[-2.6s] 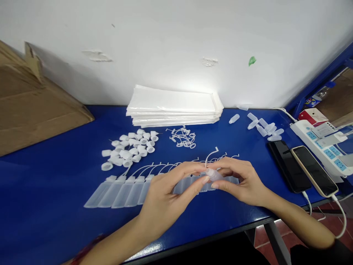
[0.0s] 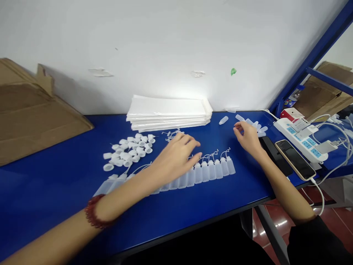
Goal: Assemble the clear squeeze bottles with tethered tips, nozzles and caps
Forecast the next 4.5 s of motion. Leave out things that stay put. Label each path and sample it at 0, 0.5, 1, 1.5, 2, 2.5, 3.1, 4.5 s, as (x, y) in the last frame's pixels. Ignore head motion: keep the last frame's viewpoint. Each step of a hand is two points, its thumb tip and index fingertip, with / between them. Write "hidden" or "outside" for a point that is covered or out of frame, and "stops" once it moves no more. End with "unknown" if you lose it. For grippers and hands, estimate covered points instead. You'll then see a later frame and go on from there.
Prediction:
clear squeeze bottle: (223, 120) (223, 122) (224, 135) (221, 139) (218, 142) (217, 143) (206, 155) (204, 158)
white tethered tip: hidden hidden hidden (180, 143) (172, 133) (169, 133) (190, 147) (196, 139)
left hand: (201, 152)/(200, 147) (171, 145)/(175, 144) (175, 146)/(178, 145) (181, 144)/(181, 145) (173, 133)/(173, 134) (168, 133)/(169, 134) (189, 156)/(194, 155) (202, 170)/(205, 154)
right hand: (235, 128)/(232, 126) (229, 122)/(222, 123) (227, 138)/(223, 134) (223, 142)/(220, 139) (220, 145)/(216, 142) (219, 147)/(215, 144) (208, 161)/(203, 155) (207, 165)/(196, 152)

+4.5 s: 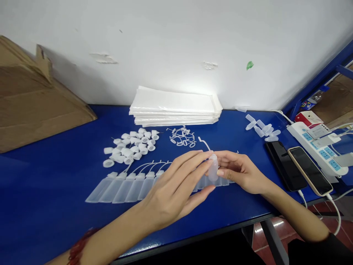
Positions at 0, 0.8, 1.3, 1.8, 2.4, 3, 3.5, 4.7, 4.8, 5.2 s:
clear squeeze bottle: (213, 168) (220, 163) (230, 153) (239, 163) (239, 172) (241, 173) (241, 175) (242, 172) stops
white tethered tip: (205, 143) (220, 136) (228, 125) (239, 139) (237, 150) (236, 151) stops
clear squeeze bottle: hidden hidden hidden hidden hidden hidden hidden (266, 136) (266, 135) (252, 133)
left hand: (209, 178)/(214, 163) (226, 169)/(232, 152) (240, 164)/(245, 142) (249, 175)/(249, 157) (247, 179)/(244, 166) (245, 181)/(245, 167) (244, 180)/(246, 169) (177, 140)/(178, 140) (181, 142)/(183, 141) (193, 144)/(192, 147)
right hand: (216, 175)/(204, 158) (223, 167)/(214, 155) (239, 155)/(230, 153) (264, 131)/(254, 128) (263, 129)/(255, 127) (268, 126)/(261, 124) (271, 127)/(264, 123) (272, 138)/(263, 134) (271, 138)/(264, 133) (253, 137)/(248, 129)

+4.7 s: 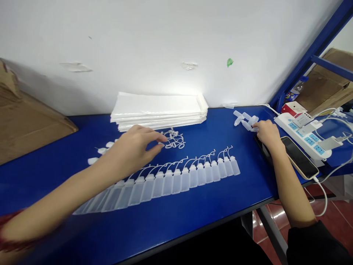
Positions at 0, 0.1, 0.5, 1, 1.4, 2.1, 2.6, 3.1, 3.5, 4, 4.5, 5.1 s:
clear squeeze bottle: (255, 129) (254, 128) (239, 127) (209, 147) (191, 162) (194, 163) (193, 167) (195, 173) (219, 163) (243, 163) (244, 167) (239, 168)
white tethered tip: hidden hidden (182, 143) (175, 140) (182, 154) (182, 154) (191, 145) (195, 142) (215, 133) (241, 147) (237, 149) (237, 148)
left hand: (164, 142)/(166, 142) (169, 144)/(172, 142) (182, 145)/(181, 147) (173, 144)/(173, 145) (184, 165)/(188, 163) (187, 172)/(199, 165) (196, 176)/(197, 156) (201, 175)/(204, 160) (214, 166)/(222, 154) (243, 172)/(243, 157) (241, 171)/(241, 158) (225, 165)/(222, 147)
right hand: (261, 131)/(253, 127) (260, 130)/(253, 127) (242, 131)/(237, 125) (211, 154)/(206, 145) (200, 171)/(192, 160) (199, 172)/(192, 161) (203, 169)/(194, 164) (198, 179)/(188, 172) (212, 164)/(201, 164) (272, 115)/(263, 125) (268, 112)/(262, 123) (269, 129)/(260, 124)

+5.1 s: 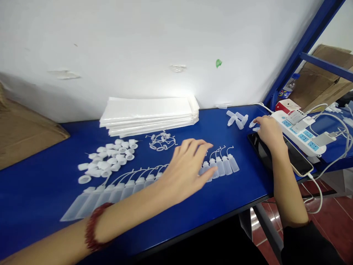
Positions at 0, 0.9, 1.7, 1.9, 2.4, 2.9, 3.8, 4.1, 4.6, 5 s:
clear squeeze bottle: (253, 124) (252, 122) (203, 149) (200, 154) (201, 150) (203, 150) (205, 151) (208, 147) (216, 146) (239, 150)
white tethered tip: hidden (170, 140) (177, 139) (189, 141) (190, 139) (194, 134) (198, 130) (209, 128) (215, 124) (236, 134)
left hand: (216, 165)/(213, 148) (167, 148)/(172, 145) (180, 146)/(178, 148) (192, 149)/(193, 153) (191, 152)/(200, 149) (192, 154)/(202, 150) (209, 159)/(208, 141) (209, 156)/(206, 136) (218, 152)/(219, 135) (241, 158)/(240, 143)
right hand: (263, 127)/(254, 122) (260, 124)/(254, 119) (203, 154)/(198, 143) (201, 162)/(195, 148) (203, 156)/(195, 140) (200, 157)/(202, 148) (205, 149)/(196, 143) (202, 150)/(208, 141) (209, 143)/(214, 139) (254, 112)/(247, 119)

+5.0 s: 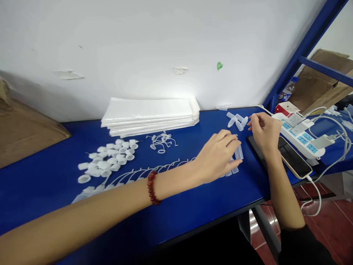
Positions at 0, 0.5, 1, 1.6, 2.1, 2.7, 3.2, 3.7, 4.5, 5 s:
clear squeeze bottle: (238, 152) (242, 166) (241, 166) (238, 163) stops
white tethered tip: (236, 135) (239, 149) (237, 149) stops
clear squeeze bottle: (257, 129) (258, 129) (258, 129) (256, 129) (252, 120) (192, 165) (185, 179) (185, 175) (165, 210) (140, 252)
white tethered tip: hidden hidden hidden hidden hidden (168, 152) (173, 164) (179, 163) (159, 172) (131, 207)
left hand: (240, 160)/(239, 144) (245, 172)/(239, 162) (241, 169)/(238, 161) (180, 145)/(181, 142) (150, 149)/(155, 146) (162, 161)/(168, 160) (167, 171)/(172, 170) (171, 179)/(181, 172) (163, 216)/(168, 204) (142, 252)/(142, 242)
right hand: (254, 114)/(247, 121) (258, 123)/(256, 123) (263, 129)/(255, 123) (262, 130)/(253, 126) (252, 121)/(251, 116) (194, 171)/(187, 163) (186, 188)/(174, 176) (187, 185)/(175, 168) (169, 215)/(157, 194) (142, 255)/(125, 241)

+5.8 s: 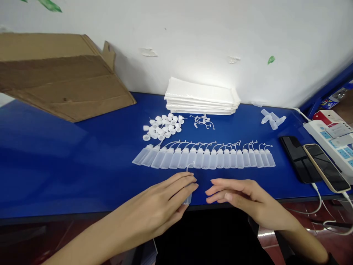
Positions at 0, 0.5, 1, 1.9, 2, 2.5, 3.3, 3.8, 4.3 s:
clear squeeze bottle: (188, 196) (191, 188) stops
clear squeeze bottle: hidden hidden (273, 123) (250, 131) (239, 146) (232, 156) (225, 165) (203, 186) (198, 191)
white tethered tip: hidden hidden (197, 123) (212, 122) (224, 122) (229, 142) (228, 141) (205, 164) (201, 169)
left hand: (185, 197)/(203, 187) (181, 183)/(195, 171) (192, 125)/(197, 127) (213, 136)/(213, 138) (223, 141)/(223, 142) (220, 155)/(234, 152) (221, 177)/(235, 156) (200, 192)/(207, 177) (193, 196)/(201, 182)
right hand: (221, 197)/(206, 185) (271, 150)/(261, 145) (275, 122)/(266, 120) (249, 135)/(246, 130) (239, 152)/(235, 145) (230, 162)/(223, 155) (226, 169)/(222, 157) (236, 168)/(227, 171) (237, 169)/(229, 171)

